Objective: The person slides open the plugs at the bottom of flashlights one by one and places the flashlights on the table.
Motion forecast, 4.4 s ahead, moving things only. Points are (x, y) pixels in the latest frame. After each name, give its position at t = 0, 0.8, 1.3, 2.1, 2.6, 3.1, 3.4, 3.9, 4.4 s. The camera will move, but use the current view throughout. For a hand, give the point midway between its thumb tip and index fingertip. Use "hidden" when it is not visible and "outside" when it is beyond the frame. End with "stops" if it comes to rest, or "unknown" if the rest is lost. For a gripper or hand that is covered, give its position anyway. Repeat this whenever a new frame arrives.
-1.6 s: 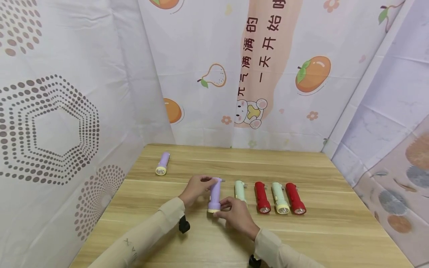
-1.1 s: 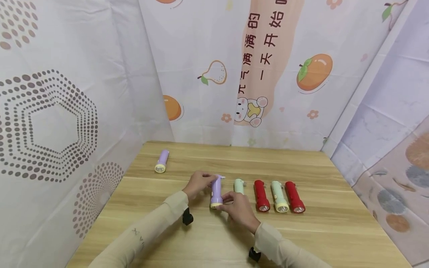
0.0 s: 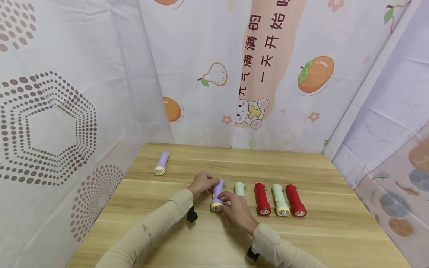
left hand: (218, 185) (216, 185) (210, 187) (203, 202) (188, 186) (165, 170) (159, 166) (154, 161) (151, 159)
right hand: (216, 206) (216, 205) (219, 200) (220, 209) (210, 203) (196, 193) (186, 191) (174, 187) (169, 183)

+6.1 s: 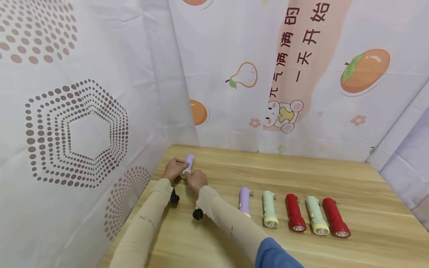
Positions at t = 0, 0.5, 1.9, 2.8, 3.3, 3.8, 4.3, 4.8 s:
purple flashlight: (188, 166) (186, 168) (189, 178) (201, 196) (205, 205) (209, 211) (211, 214) (211, 215)
left hand: (184, 164) (183, 164) (185, 164) (196, 179) (202, 187) (206, 195) (208, 197) (208, 201)
right hand: (184, 178) (182, 178) (187, 191) (199, 211) (203, 221) (207, 228) (209, 229) (211, 230)

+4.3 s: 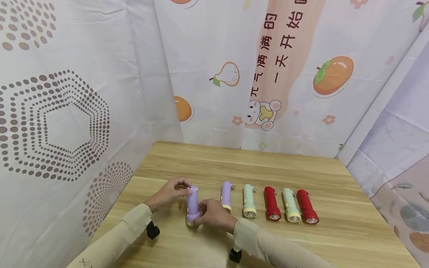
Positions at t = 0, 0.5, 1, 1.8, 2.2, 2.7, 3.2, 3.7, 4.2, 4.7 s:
purple flashlight: (192, 205) (192, 207) (194, 212) (193, 215) stops
left hand: (190, 191) (190, 194) (191, 204) (190, 211) (190, 205) (192, 205) stops

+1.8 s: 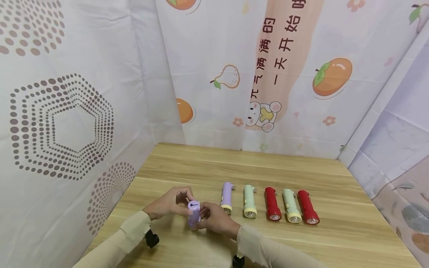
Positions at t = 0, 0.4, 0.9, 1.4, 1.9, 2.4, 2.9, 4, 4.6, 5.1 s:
left hand: (191, 210) (191, 204) (192, 204) (193, 204) (193, 204) (194, 205) (194, 205) (191, 207) (191, 209) (190, 197)

